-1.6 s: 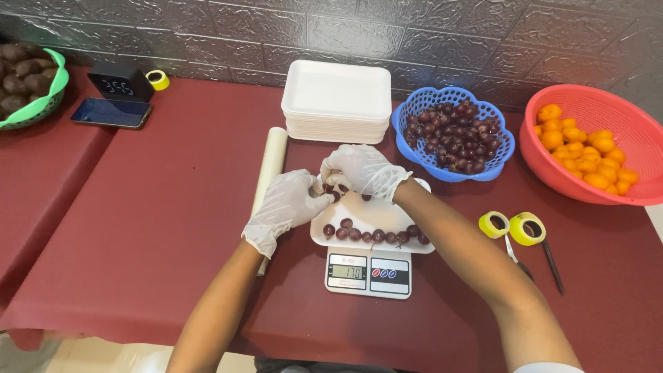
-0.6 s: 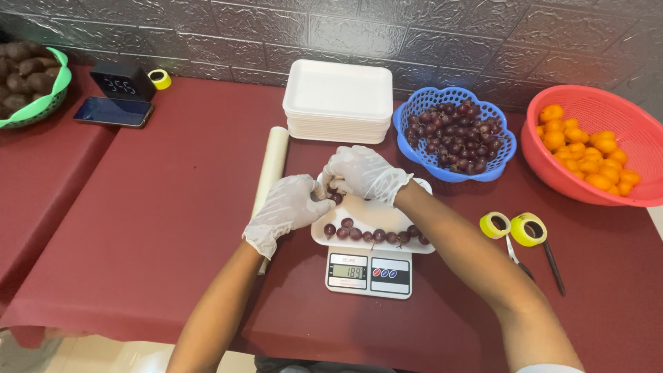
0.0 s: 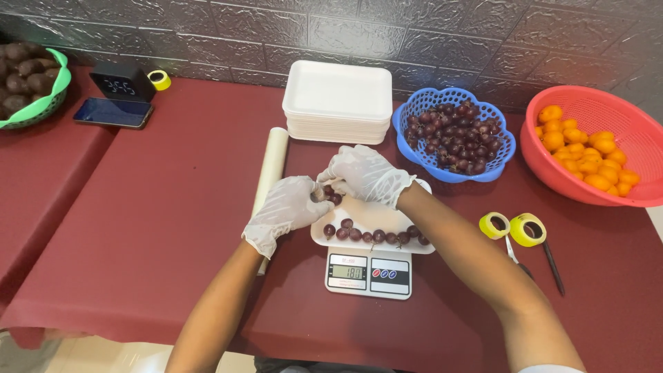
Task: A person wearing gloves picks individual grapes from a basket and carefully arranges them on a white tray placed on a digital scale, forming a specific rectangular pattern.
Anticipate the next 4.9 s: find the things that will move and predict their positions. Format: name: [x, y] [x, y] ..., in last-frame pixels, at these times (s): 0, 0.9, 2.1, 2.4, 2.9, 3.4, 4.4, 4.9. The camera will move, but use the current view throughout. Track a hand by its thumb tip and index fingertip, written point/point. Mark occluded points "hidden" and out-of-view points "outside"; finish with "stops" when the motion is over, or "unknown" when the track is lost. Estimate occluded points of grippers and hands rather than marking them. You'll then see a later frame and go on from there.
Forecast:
left hand: [328, 208]/[320, 208] [331, 210]/[321, 212] [322, 240]/[321, 229] [323, 223]/[322, 216] [324, 216]/[322, 208] [321, 215]/[320, 208] [337, 190]/[330, 193] [339, 187]/[334, 190]
right hand: [332, 189]/[323, 181] [323, 197]/[327, 185] [335, 193]/[331, 181] [337, 198]/[332, 184] [341, 206]/[334, 189] [341, 207]/[326, 184] [421, 166]/[412, 156] [443, 174]/[437, 164]

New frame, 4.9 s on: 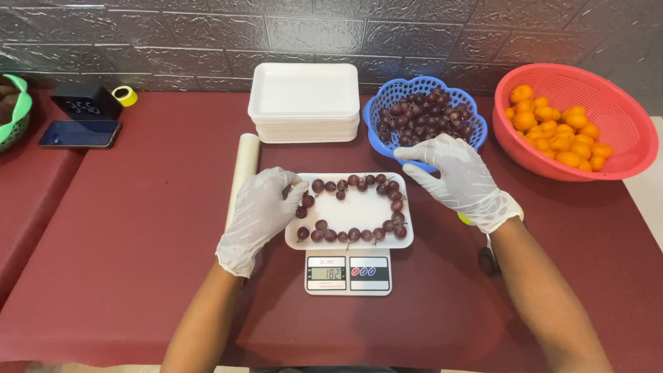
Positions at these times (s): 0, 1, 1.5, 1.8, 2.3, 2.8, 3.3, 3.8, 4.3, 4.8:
left hand: [304, 189]/[300, 193] [302, 195]/[299, 187] [311, 203]/[303, 195] [310, 201]/[305, 193] [310, 200]/[311, 185] [312, 203]/[313, 183] [314, 199]/[315, 176] [334, 158]/[338, 146] [371, 134]/[376, 132] [394, 139]/[398, 136]
right hand: [405, 167]/[398, 157] [407, 174]/[398, 163] [405, 175]/[396, 164] [402, 178]/[393, 166] [408, 173]/[400, 163] [409, 174]/[400, 165] [416, 162]/[409, 150] [410, 134]/[406, 125] [395, 145]/[395, 138] [413, 150]/[412, 145]

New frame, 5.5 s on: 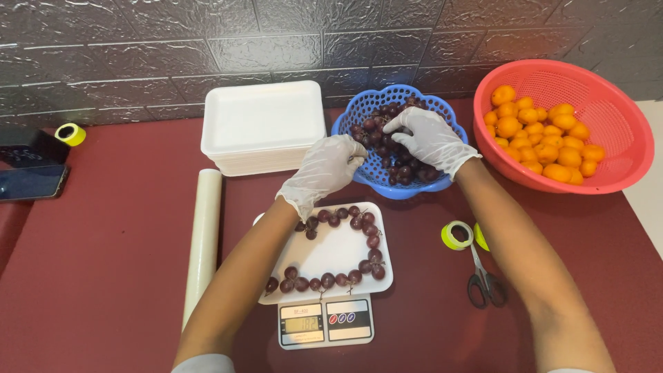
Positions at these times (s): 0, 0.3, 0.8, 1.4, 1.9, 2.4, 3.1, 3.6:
left hand: [360, 162]/[363, 157] [358, 162]/[361, 157] [354, 165]/[357, 160] [357, 166]/[360, 163] [351, 168]/[356, 161] [346, 168]/[349, 163] [341, 173]/[345, 168] [342, 172]/[348, 168]
right hand: [392, 135]/[384, 129] [401, 123]/[391, 114] [378, 152]/[381, 144] [384, 176]/[394, 160] [372, 166]/[383, 160] [369, 167]/[369, 156] [389, 159]/[388, 151] [399, 160]/[397, 158]

